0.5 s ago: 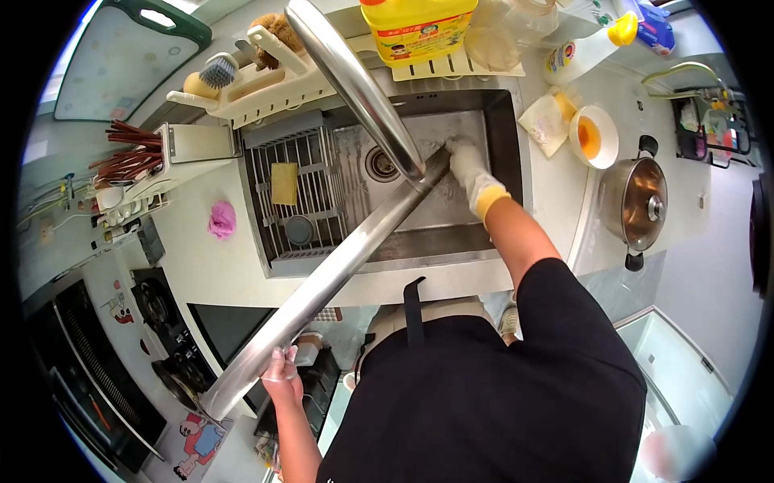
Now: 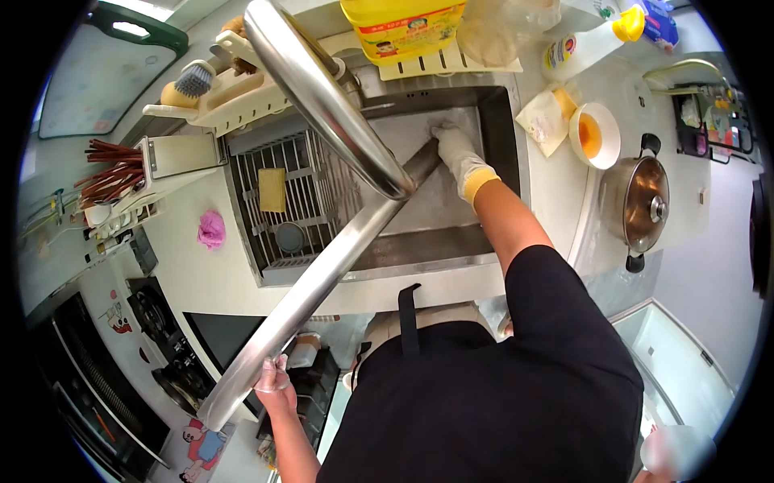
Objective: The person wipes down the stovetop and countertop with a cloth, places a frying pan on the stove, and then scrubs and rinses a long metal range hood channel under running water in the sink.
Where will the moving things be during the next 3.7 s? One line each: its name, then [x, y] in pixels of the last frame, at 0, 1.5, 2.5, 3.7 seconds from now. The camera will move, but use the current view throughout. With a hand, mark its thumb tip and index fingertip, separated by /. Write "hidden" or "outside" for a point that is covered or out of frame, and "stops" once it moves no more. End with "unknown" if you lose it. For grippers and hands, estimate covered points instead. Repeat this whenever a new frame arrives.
long metal range hood channel: [323, 275] [328, 295] [321, 297] [305, 271]
left hand: [267, 358]/[256, 345] [250, 354]/[240, 341] [257, 335]/[254, 329] [253, 292]/[265, 287]
right hand: [433, 134]/[433, 128] [441, 143]/[442, 143] [437, 155]/[434, 140] [441, 165]/[449, 170]

